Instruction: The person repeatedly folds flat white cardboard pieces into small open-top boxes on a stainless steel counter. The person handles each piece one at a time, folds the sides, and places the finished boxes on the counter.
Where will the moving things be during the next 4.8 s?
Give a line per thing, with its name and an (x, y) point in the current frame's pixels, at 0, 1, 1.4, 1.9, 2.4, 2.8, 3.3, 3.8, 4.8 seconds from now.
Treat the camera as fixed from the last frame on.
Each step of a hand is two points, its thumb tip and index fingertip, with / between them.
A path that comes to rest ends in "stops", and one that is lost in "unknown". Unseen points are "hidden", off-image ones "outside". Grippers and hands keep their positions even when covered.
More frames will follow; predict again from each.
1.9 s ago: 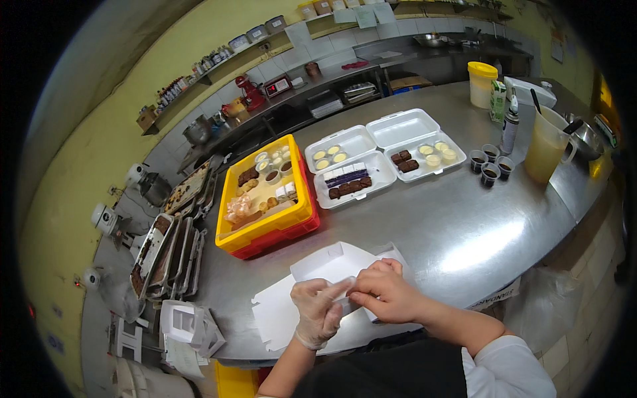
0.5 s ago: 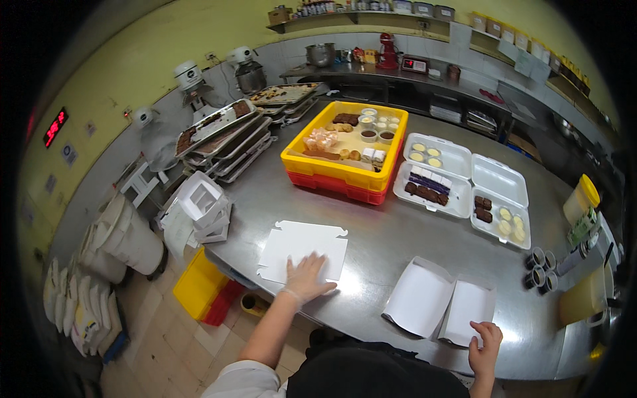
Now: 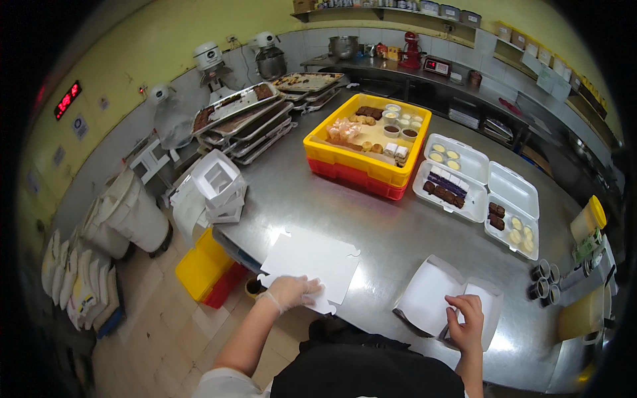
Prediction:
white cardboard box blank: (311, 269) (340, 204) (307, 201) (303, 188) (306, 193) (350, 177) (353, 189) (341, 186) (331, 185)
white cardboard box blank: hidden (326, 217) (317, 188) (320, 174) (326, 178) (277, 159) (278, 219) stops
left hand: (312, 309)/(321, 288) (305, 210)/(309, 203) (303, 222)/(306, 199) (299, 219)/(309, 179) (302, 214)/(314, 179) (244, 165)/(247, 152) (293, 200)/(301, 180) (314, 193)/(321, 171) (310, 193)/(322, 195)
right hand: (450, 310)/(449, 300) (314, 269)/(349, 220) (289, 236)/(311, 209) (294, 228)/(307, 202) (304, 226)/(309, 209) (401, 212)/(395, 208) (411, 219)/(419, 209) (350, 216)/(401, 192) (331, 235)/(335, 214)

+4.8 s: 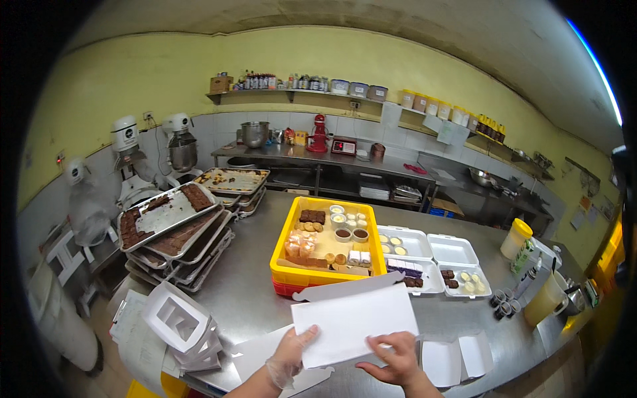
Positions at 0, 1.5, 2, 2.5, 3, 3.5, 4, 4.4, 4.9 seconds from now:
white cardboard box blank: (353, 320) (359, 336) (357, 329) (338, 329) (340, 348) (333, 334) (331, 331) (337, 332) (341, 341)
left hand: (318, 329)/(321, 325) (341, 337)/(339, 338) (346, 342)/(344, 342) (337, 349)/(337, 347) (312, 352)/(320, 332) (329, 359)/(329, 336) (323, 361)/(327, 340) (315, 348)/(311, 325) (280, 328)/(296, 322)
right hand: (364, 362)/(368, 344) (368, 331)/(373, 326) (369, 341)/(376, 339) (342, 353)/(347, 343) (348, 361)/(348, 353) (323, 355)/(323, 352) (325, 359)/(324, 357) (339, 354)/(336, 352) (406, 321)/(393, 319)

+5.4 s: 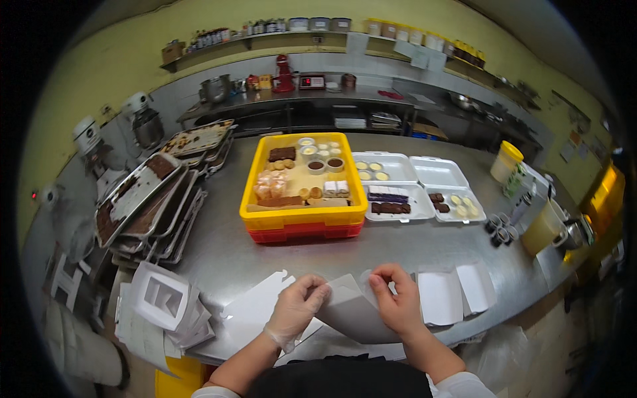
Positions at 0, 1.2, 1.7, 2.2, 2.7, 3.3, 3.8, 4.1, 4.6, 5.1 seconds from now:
white cardboard box blank: (353, 308) (317, 269) (340, 277) (307, 283) (313, 301) (316, 274) (358, 292) (412, 300) (418, 295) (418, 295)
white cardboard box blank: (261, 311) (261, 311) (261, 311) (261, 311) (261, 311) (261, 311) (261, 311) (278, 318) (296, 309) (320, 281)
left hand: (328, 290)/(326, 289) (338, 302)/(333, 301) (293, 288)/(290, 267) (317, 306)/(307, 297) (298, 298)/(301, 283) (314, 319)/(343, 291) (305, 295)/(297, 266) (274, 311)/(254, 284) (266, 273)/(267, 281) (261, 254)/(275, 258)
right hand: (371, 278)/(371, 272) (343, 306)/(347, 304) (360, 297)/(363, 290) (333, 306)/(332, 304) (329, 304)/(329, 306) (328, 314)/(328, 309) (365, 329)/(364, 323) (410, 334)/(409, 329) (351, 307)/(359, 289) (353, 284)/(346, 277)

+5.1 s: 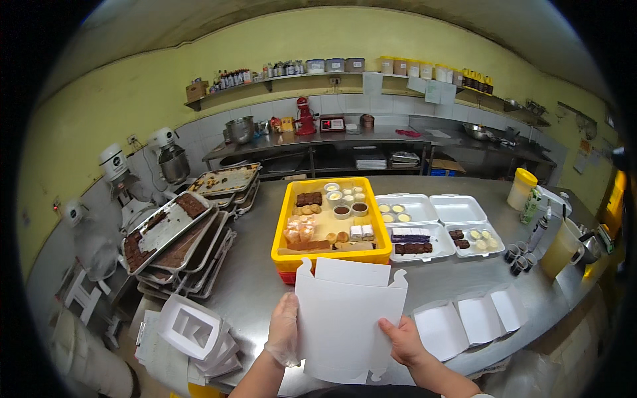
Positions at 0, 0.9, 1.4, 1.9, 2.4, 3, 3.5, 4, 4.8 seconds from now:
white cardboard box blank: (348, 318) (358, 324) (364, 299) (339, 307) (363, 275) (356, 323) (333, 336) (337, 323) (391, 324)
left hand: (293, 294)/(306, 297) (341, 328)/(335, 298) (312, 306)/(325, 301) (297, 284)/(294, 274) (327, 311)/(304, 267) (337, 343)/(341, 321) (294, 336)/(294, 318) (295, 344)/(301, 338) (354, 327)/(356, 329)
right hand: (379, 321)/(372, 314) (366, 334)/(370, 310) (372, 335)/(352, 322) (377, 321)/(370, 306) (384, 289)/(397, 270) (374, 316)/(381, 295) (353, 370)/(347, 356) (335, 362)/(329, 344) (397, 328)/(404, 333)

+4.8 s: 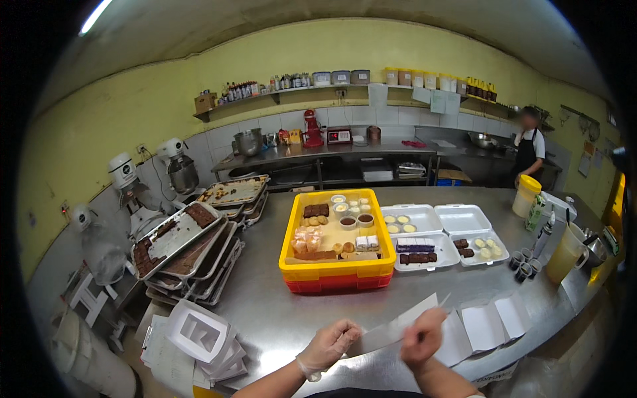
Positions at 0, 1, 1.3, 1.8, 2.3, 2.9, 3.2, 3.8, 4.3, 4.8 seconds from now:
white cardboard box blank: (393, 328) (350, 297) (361, 312) (366, 336) (347, 327) (348, 320) (355, 317) (363, 336) (376, 335) (359, 317)
left hand: (358, 332)/(360, 335) (364, 337)/(361, 337) (373, 338)/(375, 317) (348, 334)/(349, 311) (349, 345)/(350, 327) (352, 365)/(367, 344) (353, 365)/(360, 335) (326, 334)/(337, 332) (354, 341)/(348, 343) (356, 345)/(352, 348)
right hand: (398, 333)/(405, 338) (382, 340)/(387, 334) (394, 333)/(397, 327) (380, 343)/(382, 342) (372, 346)/(374, 350) (370, 351)/(370, 350) (375, 352)/(374, 351) (421, 314)/(411, 317) (383, 340)/(385, 340) (374, 345)/(382, 346)

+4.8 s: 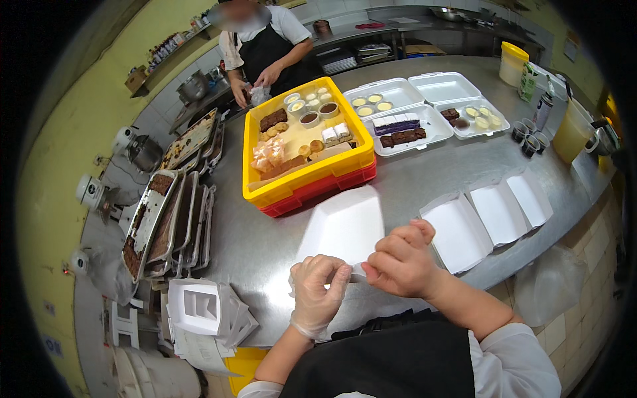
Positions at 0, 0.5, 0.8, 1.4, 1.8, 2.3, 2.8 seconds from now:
white cardboard box blank: (340, 234) (330, 247) (338, 254) (332, 285) (348, 289) (431, 314) (477, 334)
left hand: (348, 269)/(344, 274) (348, 274)/(343, 267) (294, 286)/(292, 253) (331, 308)/(313, 307) (350, 328)/(339, 315) (433, 350)/(424, 342) (480, 376)/(496, 358)
right hand: (369, 266)/(378, 266) (359, 279)/(363, 263) (374, 276)/(376, 264) (363, 304)/(365, 304) (372, 318)/(375, 316) (453, 338)/(451, 334) (489, 364)/(488, 360)

